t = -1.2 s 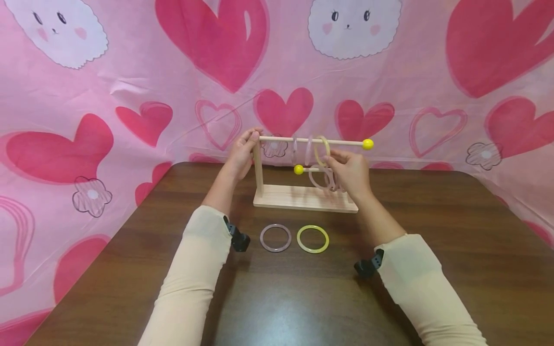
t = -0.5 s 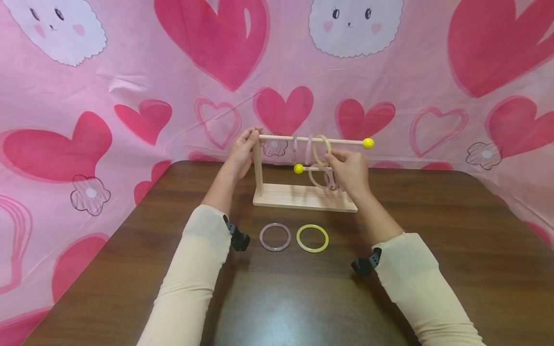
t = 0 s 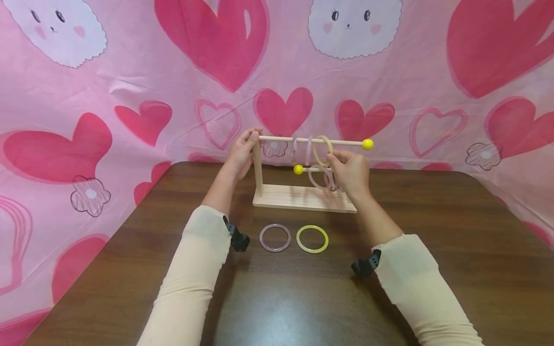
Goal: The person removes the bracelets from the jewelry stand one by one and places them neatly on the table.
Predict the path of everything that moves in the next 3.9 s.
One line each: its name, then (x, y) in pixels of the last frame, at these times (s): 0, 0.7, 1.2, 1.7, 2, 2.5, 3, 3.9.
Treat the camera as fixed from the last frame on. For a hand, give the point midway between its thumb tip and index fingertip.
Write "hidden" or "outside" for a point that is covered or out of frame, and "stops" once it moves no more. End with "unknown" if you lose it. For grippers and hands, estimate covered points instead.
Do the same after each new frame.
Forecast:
pale yellow bangle: (323, 151) (327, 148) (334, 146) (341, 145) (346, 145) (351, 146) (354, 146) (360, 146)
right hand: (330, 152) (335, 150) (341, 150) (348, 148) (354, 148) (359, 149) (362, 150) (368, 150)

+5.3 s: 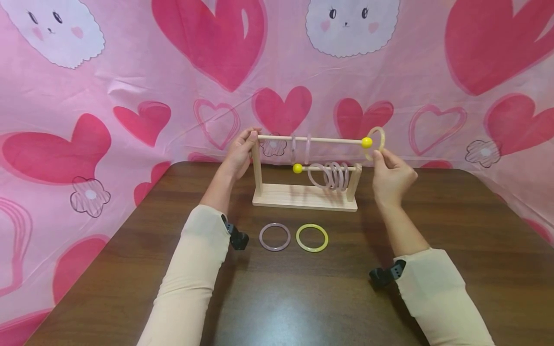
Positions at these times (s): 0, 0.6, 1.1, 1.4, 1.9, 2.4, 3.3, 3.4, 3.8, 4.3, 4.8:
pale yellow bangle: (375, 144) (385, 136) (379, 137) (373, 140) (361, 147) (352, 156) (339, 177) (338, 181) (336, 192) (337, 203) (339, 216)
right hand: (381, 147) (392, 143) (392, 141) (385, 143) (376, 148) (366, 158) (350, 176) (348, 179) (347, 189) (347, 199) (347, 210)

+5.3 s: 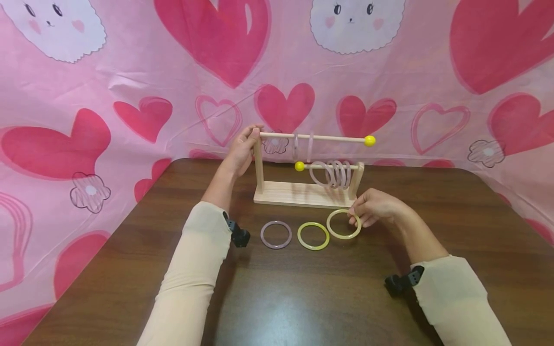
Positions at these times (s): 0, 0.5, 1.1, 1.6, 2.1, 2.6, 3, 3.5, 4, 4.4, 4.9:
pale yellow bangle: (344, 224) (349, 233) stops
right hand: (353, 217) (356, 225) (355, 225) (357, 227) (356, 225) (355, 220) (351, 208) (345, 184) (345, 171) (342, 165) (336, 165)

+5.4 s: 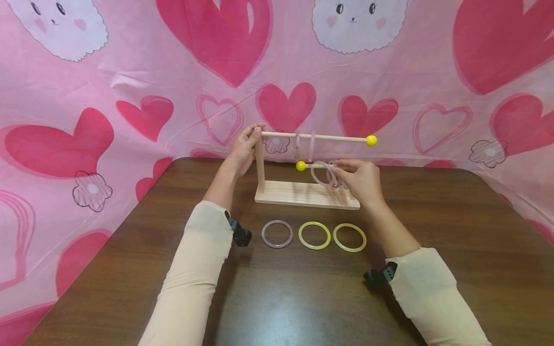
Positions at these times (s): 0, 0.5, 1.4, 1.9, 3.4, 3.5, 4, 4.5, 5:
light pink bangle: (313, 146) (313, 146) (313, 146) (312, 147) (320, 141) (321, 141) (327, 141) (331, 140) (339, 139)
right hand: (335, 165) (330, 164) (316, 154) (313, 151) (322, 144) (323, 144) (326, 144) (331, 144) (338, 143)

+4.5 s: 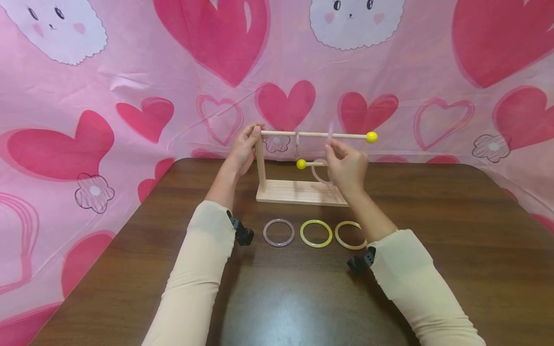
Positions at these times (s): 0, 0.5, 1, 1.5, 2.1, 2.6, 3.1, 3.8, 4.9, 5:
light pink bangle: (330, 137) (338, 136) (345, 134) (352, 135) (360, 136) (366, 136) (371, 136) (386, 142) (362, 172) (361, 175)
right hand: (330, 141) (337, 141) (343, 140) (350, 140) (359, 141) (363, 142) (370, 142) (387, 141) (376, 170) (376, 174)

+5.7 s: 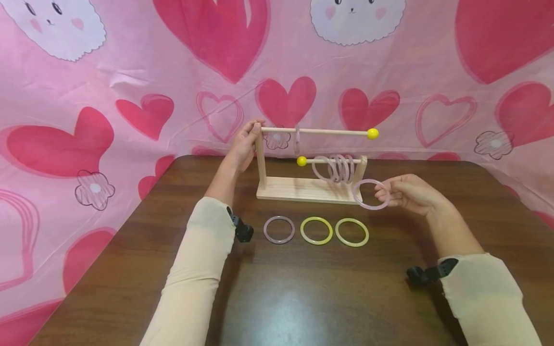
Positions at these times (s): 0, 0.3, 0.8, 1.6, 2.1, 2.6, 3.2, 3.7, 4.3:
light pink bangle: (372, 194) (377, 202) (384, 221) (391, 237) stops
right hand: (385, 190) (390, 197) (395, 213) (398, 228) (397, 228) (397, 225) (398, 223) (400, 225) (394, 218)

